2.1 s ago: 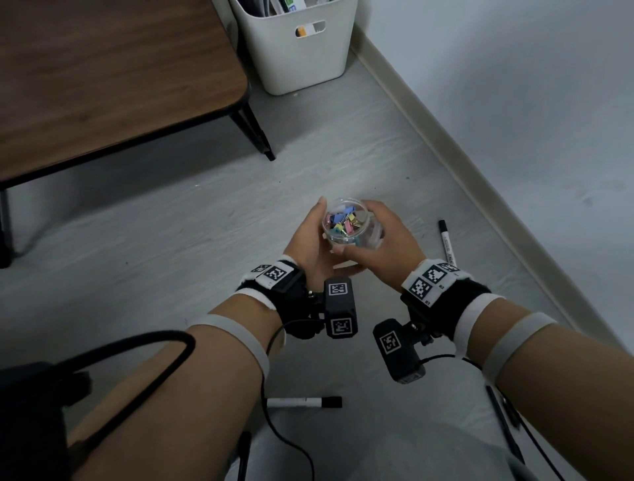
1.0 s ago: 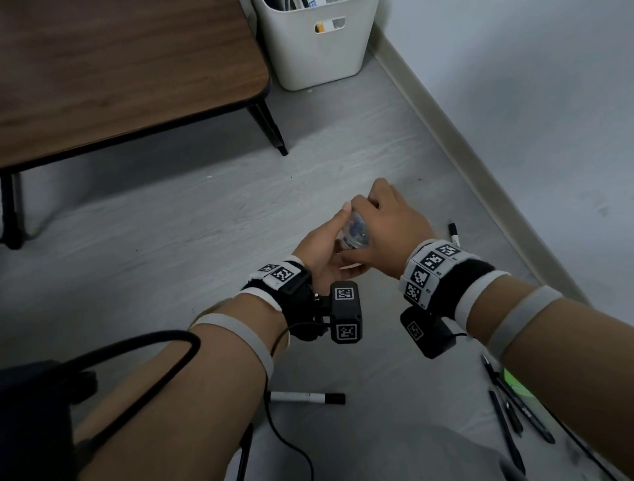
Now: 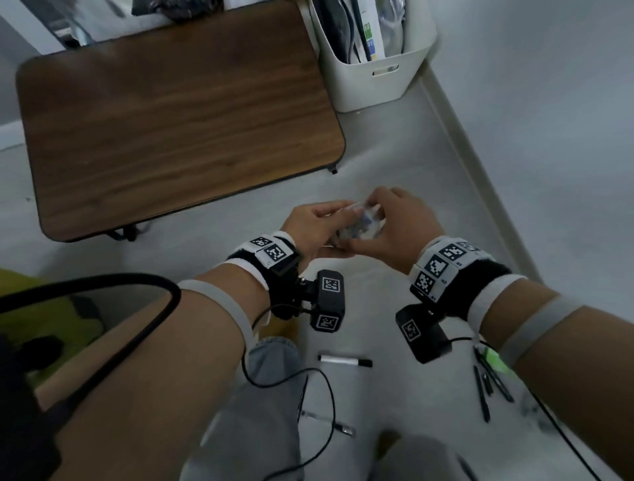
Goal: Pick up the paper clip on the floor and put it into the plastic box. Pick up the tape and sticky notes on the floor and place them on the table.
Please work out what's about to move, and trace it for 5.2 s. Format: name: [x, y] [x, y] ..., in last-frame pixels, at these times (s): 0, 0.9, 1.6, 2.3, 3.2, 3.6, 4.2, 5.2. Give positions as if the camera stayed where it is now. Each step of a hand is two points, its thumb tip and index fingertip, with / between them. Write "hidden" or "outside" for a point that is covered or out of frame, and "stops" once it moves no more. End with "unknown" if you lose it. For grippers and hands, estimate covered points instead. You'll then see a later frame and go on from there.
clear round plastic box of clips: [359, 224] [392, 401] outside [474, 402] [460, 389] [432, 383] [421, 391] outside
roll of tape: hidden hidden hidden [546, 419] [481, 364] [455, 354] [440, 359] outside
green pack of sticky notes: [497, 361] [497, 361] [497, 361] [497, 361] [493, 356] [492, 354] [492, 364] outside
left hand: [361, 211]/[358, 209] [467, 469]/[424, 418] outside [515, 411]/[488, 398] [502, 387]/[479, 382] [468, 375]/[458, 374] [460, 386]/[442, 382] unknown
right hand: [343, 240]/[366, 209] [625, 388]/[609, 373] outside [570, 441]/[575, 427] [498, 397]/[504, 354] [498, 373]/[498, 343] [493, 385]/[500, 345] unknown

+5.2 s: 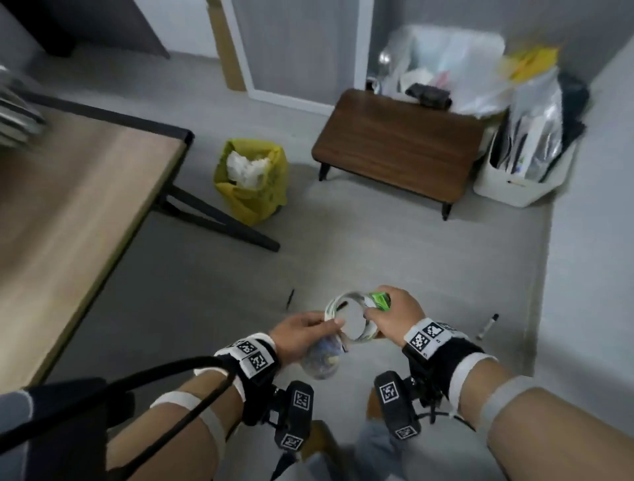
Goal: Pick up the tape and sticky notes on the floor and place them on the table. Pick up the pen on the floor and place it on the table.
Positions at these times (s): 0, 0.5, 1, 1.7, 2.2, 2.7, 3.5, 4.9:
clear round plastic box of clips: [322, 357] [6, 290] outside outside outside hidden hidden hidden
roll of tape: [352, 316] [77, 220] [15, 285] outside outside hidden hidden hidden
green pack of sticky notes: [380, 300] [90, 183] outside [45, 223] [45, 223] hidden hidden hidden
bunch of black pens: [290, 299] [290, 299] [290, 299] [290, 299] [290, 299] [290, 299] [316, 300] [459, 290]
white marker with black cap: [372, 314] [372, 314] [372, 314] [372, 314] [372, 314] [372, 314] [372, 314] [509, 332]
black capped pen: [336, 311] [336, 311] [336, 311] [336, 311] [336, 311] [336, 311] [336, 311] [461, 291]
left hand: [344, 319]/[344, 334] outside outside outside [215, 296]/[214, 312] [305, 337]/[301, 330] [311, 312]/[308, 307] [458, 296]/[451, 306]
right hand: [366, 310]/[371, 309] [53, 204]/[75, 198] outside [53, 209]/[61, 190] [371, 271]/[380, 255] [381, 349]/[379, 344] [336, 332]/[339, 323] [510, 336]/[508, 339]

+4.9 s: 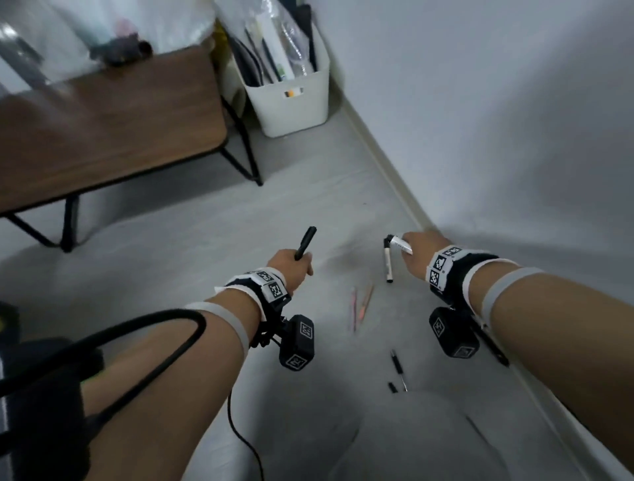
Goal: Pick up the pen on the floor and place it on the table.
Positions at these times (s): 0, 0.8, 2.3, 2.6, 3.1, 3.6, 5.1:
bunch of black pens: [305, 243] [350, 288] [425, 374] [419, 402] [403, 350] [312, 254] hidden
white marker with black cap: [400, 244] [411, 281] [463, 337] [463, 331] [453, 323] [392, 248] hidden
white marker with black cap: [388, 262] [388, 262] [467, 336] [466, 332] [456, 323] [391, 246] hidden
black capped pen: [306, 242] [350, 286] [427, 373] [421, 400] [405, 350] [311, 239] hidden
small bunch of black pens: [397, 372] [397, 372] [397, 372] [419, 415] [414, 330] [315, 280] hidden
thick black marker: [493, 347] [493, 347] [493, 347] [468, 319] [453, 313] [381, 235] hidden
left hand: [308, 252]/[308, 273] [360, 308]/[344, 303] [420, 375]/[417, 358] [404, 400]/[418, 375] [397, 345]/[391, 335] [324, 253]/[319, 272] unknown
right hand: [405, 248]/[406, 254] [414, 288]/[420, 288] [474, 354]/[477, 332] [481, 355]/[488, 331] [456, 334]/[463, 339] [390, 263]/[393, 263] unknown

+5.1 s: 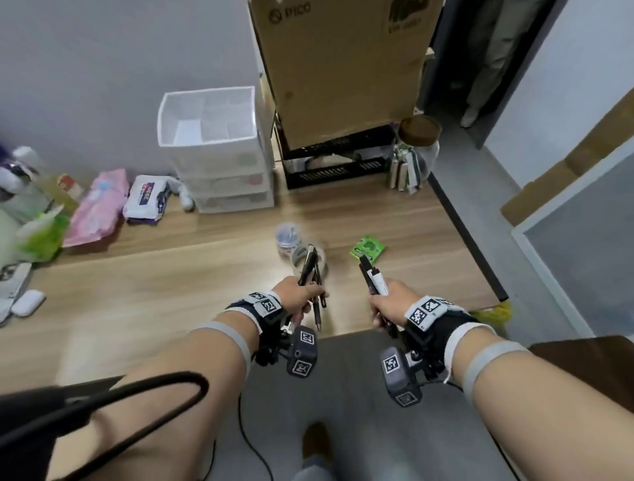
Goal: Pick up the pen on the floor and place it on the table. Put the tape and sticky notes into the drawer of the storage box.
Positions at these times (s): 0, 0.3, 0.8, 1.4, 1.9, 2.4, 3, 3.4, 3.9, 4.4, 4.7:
bunch of black pens: [312, 278] [313, 249] [325, 225] [324, 220] [323, 217] [303, 206] stops
white marker with black cap: [376, 281] [350, 233] [346, 217] [348, 216] [343, 216] [351, 219] stops
small bunch of black pens: [317, 305] [320, 264] hidden hidden hidden hidden hidden hidden hidden hidden hidden
thick black marker: [368, 273] [343, 227] [337, 203] [340, 204] hidden hidden hidden hidden hidden hidden hidden
clear plastic drawer: hidden hidden hidden hidden hidden [214, 161] [214, 161] [217, 163] [217, 180] [226, 179] [226, 179]
left hand: [325, 290]/[319, 303] [332, 255]/[322, 266] [341, 223]/[340, 235] [330, 218]/[326, 227] [331, 214]/[328, 223] [204, 179]/[163, 174] [198, 176]/[186, 174] [172, 138]/[165, 145] [176, 140]/[165, 149] [205, 255]/[208, 259] [305, 254]/[290, 264]
right hand: [375, 303]/[373, 302] [347, 248]/[347, 255] [330, 215]/[333, 230] [334, 223]/[340, 226] [340, 221]/[346, 229] [237, 209]/[239, 206] [218, 190]/[218, 193] [206, 156]/[218, 163] [217, 183]/[223, 189] [337, 257]/[336, 253] [367, 262]/[379, 246]

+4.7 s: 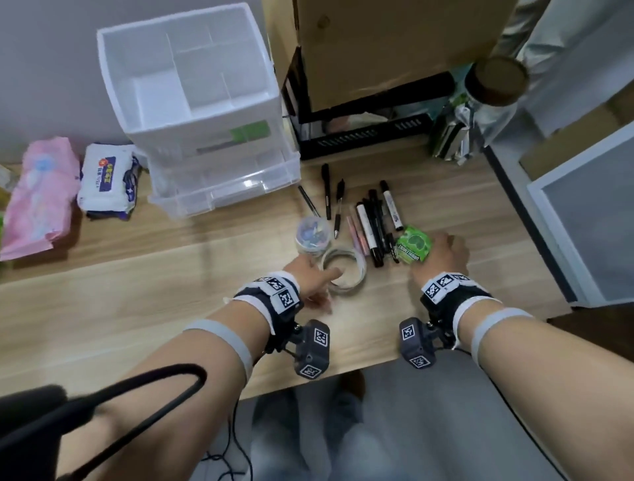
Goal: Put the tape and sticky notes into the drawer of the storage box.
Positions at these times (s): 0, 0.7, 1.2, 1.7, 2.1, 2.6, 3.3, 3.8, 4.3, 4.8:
roll of tape: [343, 270] [335, 234] [217, 149] [220, 159] [233, 153] [250, 142] hidden hidden hidden hidden
green pack of sticky notes: [413, 244] [416, 223] [311, 143] [311, 165] [300, 201] [260, 210] [226, 174] [240, 183] [241, 212] [229, 177]
clear plastic drawer: [228, 178] [228, 178] [228, 178] [228, 178] [228, 178] [227, 158] [211, 132] [208, 122] stops
clear plastic drawer: hidden hidden hidden hidden hidden hidden hidden [227, 159] [228, 181] [209, 188]
left hand: [344, 266]/[320, 272] [315, 234]/[321, 230] [191, 145]/[196, 163] [186, 144]/[187, 160] [223, 153]/[201, 149] [236, 161]/[221, 166] [189, 140]/[183, 121] [178, 153]/[171, 128] [176, 149]/[171, 124] [173, 145]/[169, 120]
right hand: [418, 266]/[431, 243] [413, 231]/[422, 224] [304, 151]/[295, 127] [294, 169]/[293, 151] [284, 185]/[286, 187] [248, 193]/[248, 198] [220, 170]/[221, 163] [234, 180]/[237, 180] [240, 212]/[233, 209] [242, 169]/[245, 178]

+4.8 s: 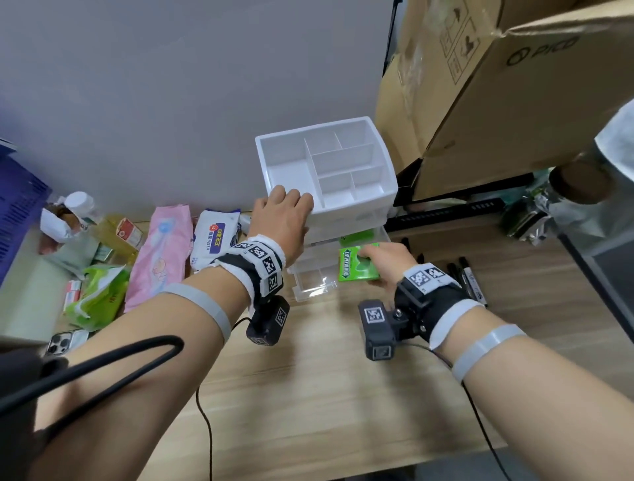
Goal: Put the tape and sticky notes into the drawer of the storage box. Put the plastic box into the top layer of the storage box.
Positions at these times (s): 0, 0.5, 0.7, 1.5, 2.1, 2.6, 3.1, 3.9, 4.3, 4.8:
clear round plastic box of clips: [410, 303] [410, 303] [410, 303] [410, 303] [410, 303] [377, 246] [328, 161] [290, 156] stops
green pack of sticky notes: [359, 263] [318, 252] [318, 252] [318, 252] hidden hidden hidden hidden hidden hidden
pair of pink and orange pens: [440, 308] [440, 308] [440, 308] [440, 308] [440, 308] [440, 308] [440, 308] [440, 308] [440, 308] [457, 295]
clear plastic drawer: [332, 270] [332, 270] [332, 270] [343, 256] [333, 239] stops
left hand: [301, 228]/[303, 209] [293, 231]/[303, 212] [293, 232]/[304, 213] [292, 233]/[302, 213] [301, 232]/[303, 213] [307, 229]/[303, 213] [276, 186]/[254, 164] [275, 188]/[269, 198] [344, 294]/[339, 300] [436, 275]/[390, 259]
right hand: [359, 252]/[360, 259] [341, 254]/[337, 256] [349, 260]/[343, 274] [333, 262]/[330, 271] [340, 282]/[341, 272] [395, 318]/[393, 289] [311, 175]/[331, 120] [335, 178]/[334, 155] [438, 278]/[445, 273] [444, 314]/[478, 271]

